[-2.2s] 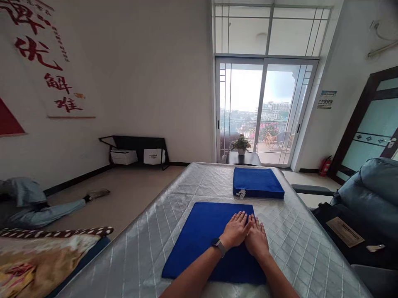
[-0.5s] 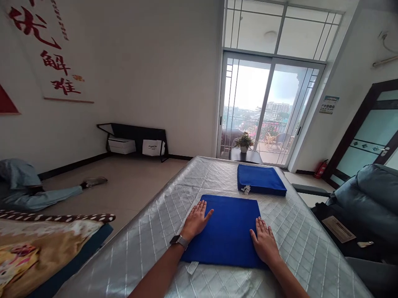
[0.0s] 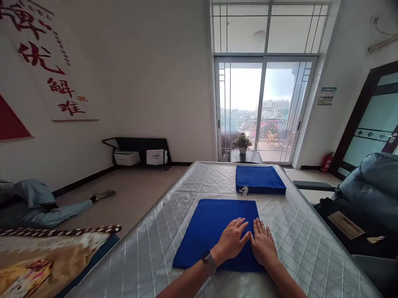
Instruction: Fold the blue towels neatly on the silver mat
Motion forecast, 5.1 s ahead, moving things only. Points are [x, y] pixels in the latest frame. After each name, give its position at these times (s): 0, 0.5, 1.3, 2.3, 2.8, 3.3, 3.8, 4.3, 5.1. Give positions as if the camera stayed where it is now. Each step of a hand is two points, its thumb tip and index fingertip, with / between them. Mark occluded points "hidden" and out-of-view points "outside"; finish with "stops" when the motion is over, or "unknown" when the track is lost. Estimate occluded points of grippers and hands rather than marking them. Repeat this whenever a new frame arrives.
left hand: [248, 234]/[248, 223] [215, 235]/[212, 220] [203, 238]/[200, 222] [229, 257]/[230, 234] [197, 258]/[194, 235] [198, 258]/[195, 235] [214, 245]/[207, 228] [243, 224]/[239, 211] [210, 214]/[203, 206]

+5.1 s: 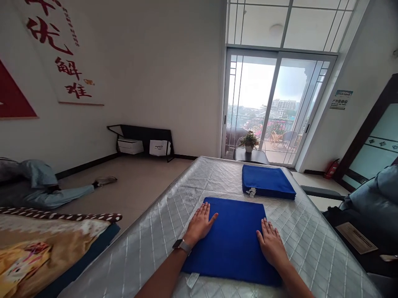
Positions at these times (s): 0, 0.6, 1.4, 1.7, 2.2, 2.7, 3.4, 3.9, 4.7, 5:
left hand: [217, 215]/[209, 205] [217, 216]/[209, 205] [235, 215]/[227, 205] [268, 219]/[263, 208] [223, 208]/[217, 200] [217, 208]/[210, 199] [217, 208]/[210, 199] [217, 208]/[210, 199] [258, 226]/[256, 212] [266, 216]/[263, 207]
right hand: [259, 235]/[262, 222] [256, 212]/[258, 205] [257, 213]/[259, 204] [259, 218]/[258, 206] [258, 214]/[259, 205] [258, 213]/[259, 204] [258, 216]/[259, 207] [259, 214]/[260, 206] [260, 216]/[260, 207] [261, 219]/[259, 207]

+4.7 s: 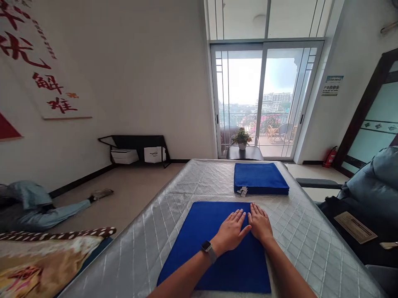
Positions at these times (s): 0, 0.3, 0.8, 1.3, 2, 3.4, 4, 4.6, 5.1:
left hand: [248, 226]/[246, 212] [256, 215]/[254, 205] [210, 210]/[205, 201] [208, 209]/[202, 201] [208, 210]/[203, 202] [207, 209]/[202, 201] [207, 208]/[202, 201] [207, 209]/[202, 201] [217, 206]/[209, 200]

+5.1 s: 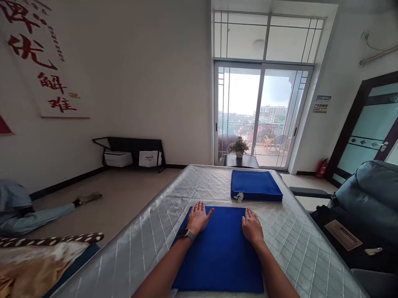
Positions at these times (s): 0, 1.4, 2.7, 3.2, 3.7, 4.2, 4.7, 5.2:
left hand: [214, 211]/[206, 204] [204, 214]/[199, 206] [204, 215]/[199, 206] [226, 222]/[223, 211] [232, 229]/[229, 216] [201, 222]/[196, 212] stops
right hand: [244, 218]/[247, 209] [244, 218]/[247, 209] [242, 229]/[246, 218] stops

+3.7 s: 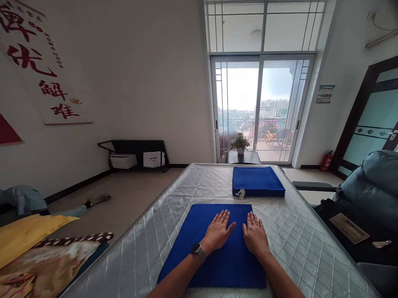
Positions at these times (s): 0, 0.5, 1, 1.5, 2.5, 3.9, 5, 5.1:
left hand: [233, 226]/[230, 213] [203, 220]/[198, 210] [201, 219]/[198, 209] [200, 218]/[198, 210] [215, 218]/[207, 209] [199, 239]/[194, 224] [222, 252]/[222, 229] [239, 257]/[239, 234]
right hand: [245, 226]/[249, 214] [244, 226]/[249, 215] [244, 226]/[249, 215] [246, 228]/[249, 216] [244, 237]/[250, 223] [244, 237]/[249, 224] [246, 249]/[250, 233] [247, 250]/[250, 234]

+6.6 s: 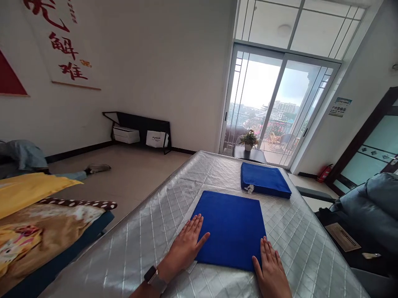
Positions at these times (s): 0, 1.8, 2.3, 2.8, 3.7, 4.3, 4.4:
right hand: [255, 258]/[261, 241] [257, 258]/[260, 243] [254, 233]/[257, 221] [256, 236]/[255, 224] [256, 232]/[257, 221] [253, 207]/[256, 199] [253, 207]/[256, 200]

